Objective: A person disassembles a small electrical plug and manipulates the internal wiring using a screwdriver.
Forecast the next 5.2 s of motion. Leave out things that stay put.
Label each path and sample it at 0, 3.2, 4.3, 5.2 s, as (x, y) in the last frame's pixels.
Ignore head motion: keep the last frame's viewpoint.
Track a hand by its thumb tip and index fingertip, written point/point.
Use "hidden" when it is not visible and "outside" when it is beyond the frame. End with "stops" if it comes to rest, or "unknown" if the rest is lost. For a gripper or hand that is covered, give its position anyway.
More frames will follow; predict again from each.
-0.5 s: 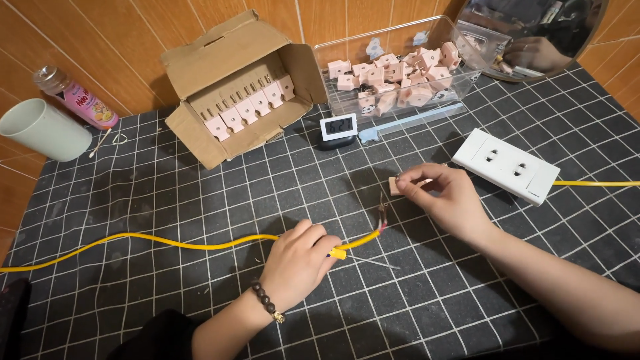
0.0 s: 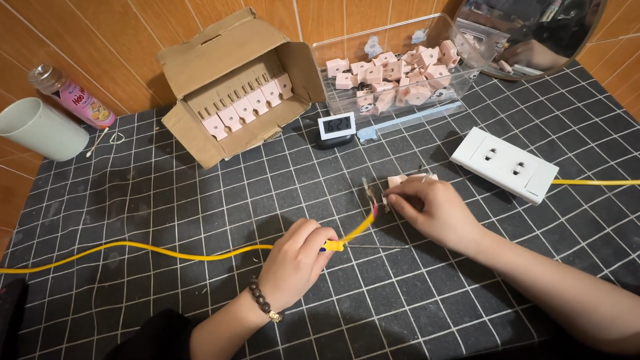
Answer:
yellow and blue screwdriver: (334, 245) (332, 261) (318, 220) (318, 218)
metal plug prong: (368, 190) (368, 196) (382, 190) (381, 193)
left hand: (330, 251)/(334, 241) (343, 258)/(335, 254) (319, 228)/(321, 211) (311, 221)/(323, 217)

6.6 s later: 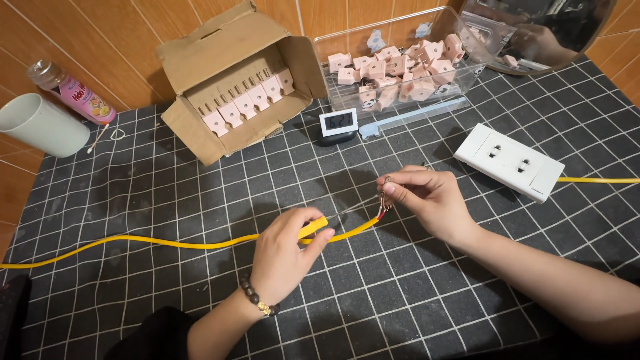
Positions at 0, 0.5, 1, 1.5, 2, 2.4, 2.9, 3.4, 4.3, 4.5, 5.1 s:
yellow cable with stripped wire ends: (195, 246) (195, 246) (195, 247) (193, 198) stops
yellow and blue screwdriver: (318, 224) (333, 252) (330, 245) (343, 281) (316, 242) (318, 256) (323, 290) (333, 287) (329, 231) stops
pink plug base half: (428, 179) (428, 179) (428, 179) (428, 179) (419, 183) (411, 187) (364, 258) (365, 261) (395, 192) (395, 194) (393, 198)
metal plug prong: (384, 192) (386, 187) (396, 177) (365, 200) (334, 222) (346, 233) (359, 257) (359, 257) (386, 184) (385, 187) (382, 190)
left hand: (326, 230)/(318, 216) (336, 244)/(333, 240) (327, 230)/(325, 224) (352, 254)/(362, 234) (325, 231)/(327, 223) (330, 235)/(338, 228) (341, 253)/(350, 249) (339, 247)/(348, 245) (331, 244)/(331, 219) (327, 240)/(330, 222) (322, 238)/(325, 228)
right hand: (385, 190)/(378, 182) (389, 186)/(382, 181) (405, 171)/(400, 173) (364, 252)/(355, 249) (415, 196)/(399, 161) (408, 189)/(398, 163) (357, 276)/(354, 280) (354, 268)/(373, 288) (382, 196)/(371, 193) (382, 199)/(371, 192) (382, 204)/(375, 202)

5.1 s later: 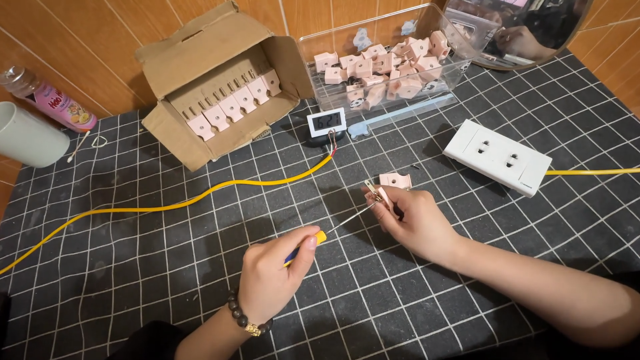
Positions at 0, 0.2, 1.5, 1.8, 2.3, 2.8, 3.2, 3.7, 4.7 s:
yellow and blue screwdriver: (319, 237) (325, 242) (321, 239) (321, 240) (321, 240) (314, 233) (317, 231) (317, 230) (312, 268)
pink plug base half: (384, 198) (383, 202) (385, 203) (386, 204) (385, 204) (382, 197) (422, 149) (390, 188) (379, 232)
metal plug prong: (372, 190) (370, 193) (371, 194) (371, 194) (371, 195) (372, 189) (422, 140) (384, 178) (370, 211)
left hand: (313, 242)/(316, 231) (327, 250)/(323, 238) (320, 248)/(320, 231) (323, 254)/(320, 228) (322, 246)/(325, 239) (317, 243)/(327, 228) (317, 237)/(323, 219) (316, 235)/(325, 223) (346, 272)/(353, 252)
right hand: (373, 204)/(366, 202) (372, 209)/(368, 206) (377, 210)/(373, 208) (378, 212)/(373, 207) (377, 214)/(371, 196) (380, 206)/(375, 185) (412, 143)/(404, 164) (381, 185)/(373, 199) (373, 226)/(365, 250)

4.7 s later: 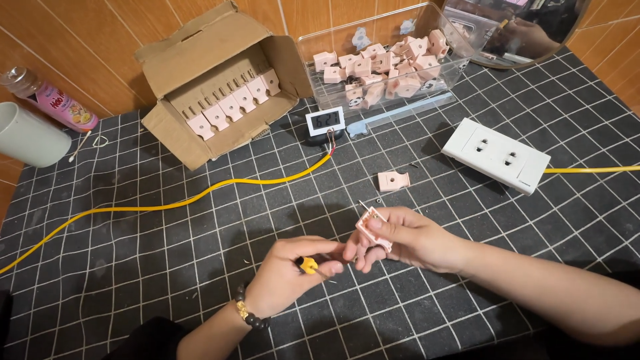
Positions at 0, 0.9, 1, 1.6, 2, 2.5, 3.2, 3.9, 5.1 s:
yellow and blue screwdriver: (309, 266) (316, 289) (317, 289) (312, 227) (314, 235) (312, 236) (308, 235) (309, 234) (322, 235)
pink plug base half: (374, 229) (366, 259) (366, 260) (370, 204) (379, 192) (380, 197) (381, 196) (380, 199) (373, 207)
metal plug prong: (366, 209) (354, 247) (354, 249) (368, 191) (377, 182) (373, 187) (374, 185) (373, 188) (364, 197)
metal plug prong: hidden (352, 261) (352, 262) (359, 196) (368, 185) (367, 191) (368, 188) (367, 190) (359, 200)
left hand: (343, 269)/(350, 250) (329, 259)/(341, 256) (328, 259)/(341, 258) (312, 240)/(309, 220) (311, 240)/(313, 227) (301, 237)/(309, 229) (296, 234)/(307, 230) (298, 235)/(310, 231) (314, 241)/(314, 227)
right hand: (369, 224)/(362, 248) (355, 255)/(345, 278) (355, 257)/(346, 279) (364, 208)/(354, 220) (372, 198)/(362, 208) (370, 206)/(366, 223) (372, 205)/(370, 223) (372, 207)/(372, 225) (367, 218)/(369, 236)

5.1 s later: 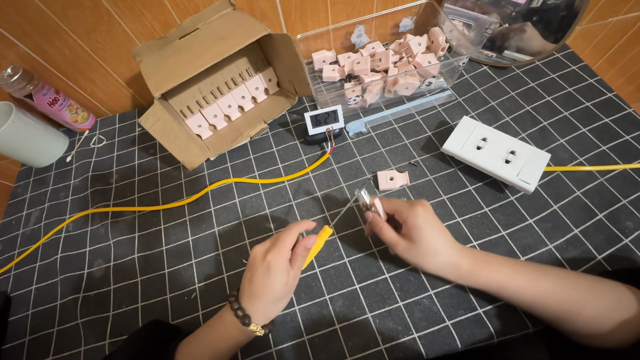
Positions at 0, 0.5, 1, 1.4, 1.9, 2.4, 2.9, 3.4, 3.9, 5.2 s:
yellow and blue screwdriver: (323, 235) (322, 231) (313, 231) (312, 229) (311, 230) (311, 231) (306, 225) (305, 218) (300, 224) (298, 228)
pink plug cover half: (393, 179) (393, 179) (393, 179) (393, 179) (393, 179) (393, 179) (393, 179) (395, 181) (390, 196) (343, 257)
pink plug base half: (374, 207) (384, 192) (383, 193) (381, 197) (379, 200) (380, 198) (409, 156) (391, 181) (390, 184) (355, 234)
metal plug prong: (365, 197) (382, 181) (379, 183) (374, 186) (371, 190) (371, 187) (401, 148) (381, 177) (382, 174) (356, 222)
metal plug prong: (360, 200) (374, 183) (372, 186) (368, 188) (365, 192) (366, 190) (395, 153) (377, 181) (376, 179) (344, 222)
left hand: (315, 242)/(315, 227) (320, 246)/(317, 228) (308, 237)/(313, 224) (310, 241)/(319, 227) (307, 238)/(320, 232) (310, 239)/(320, 231) (308, 226)/(311, 219) (301, 231)/(308, 228) (316, 238)/(321, 224) (349, 273)/(347, 258)
right hand: (368, 218)/(370, 236) (378, 197)/(370, 207) (376, 202)/(372, 218) (373, 206)/(375, 221) (373, 208)/(378, 224) (374, 208)/(378, 224) (401, 160)/(416, 177) (390, 193)/(394, 199) (385, 195)/(380, 201) (360, 248)/(333, 236)

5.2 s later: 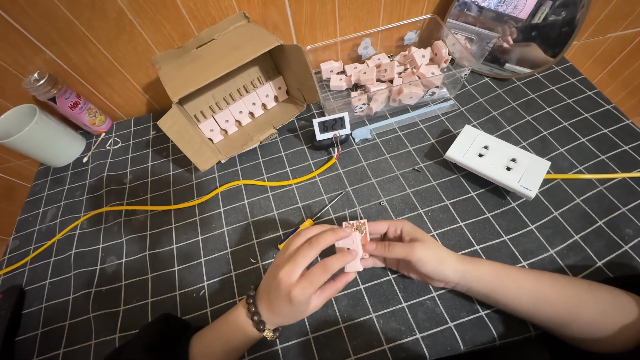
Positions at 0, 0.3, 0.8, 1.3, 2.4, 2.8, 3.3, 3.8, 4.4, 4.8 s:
pink plug cover half: (349, 251) (351, 251) (363, 238) (385, 194) (371, 220) (358, 239) (352, 253) (341, 248) (340, 254) (352, 263)
pink plug base half: (359, 234) (361, 246) (368, 242) (388, 197) (373, 224) (359, 243) (354, 255) (343, 250) (337, 252) (347, 259)
metal plug prong: (360, 222) (353, 224) (357, 222) hidden (373, 199) (359, 219) (354, 237) hidden hidden hidden
metal plug prong: (349, 222) (343, 226) (348, 225) hidden (363, 200) (350, 220) (344, 238) hidden hidden hidden
small metal nut: (382, 203) (382, 203) (382, 203) (382, 203) (382, 203) (382, 203) (382, 203) (382, 203) (362, 231) hidden
left hand: (354, 269)/(352, 255) (357, 270)/(353, 255) (359, 279)/(358, 251) (336, 250)/(321, 218) (340, 266)/(345, 258) (351, 260)/(355, 257) (351, 263)/(342, 236) (341, 256)/(344, 236) (340, 254)/(341, 245) (352, 268)/(354, 252)
right hand: (364, 247)/(338, 236) (365, 265)/(336, 250) (363, 255)/(346, 240) (384, 204)/(387, 173) (367, 230)/(360, 226) (359, 260)/(344, 245) (356, 277)/(344, 262) (366, 248)/(360, 221) (367, 237)/(358, 228) (358, 249)/(356, 252)

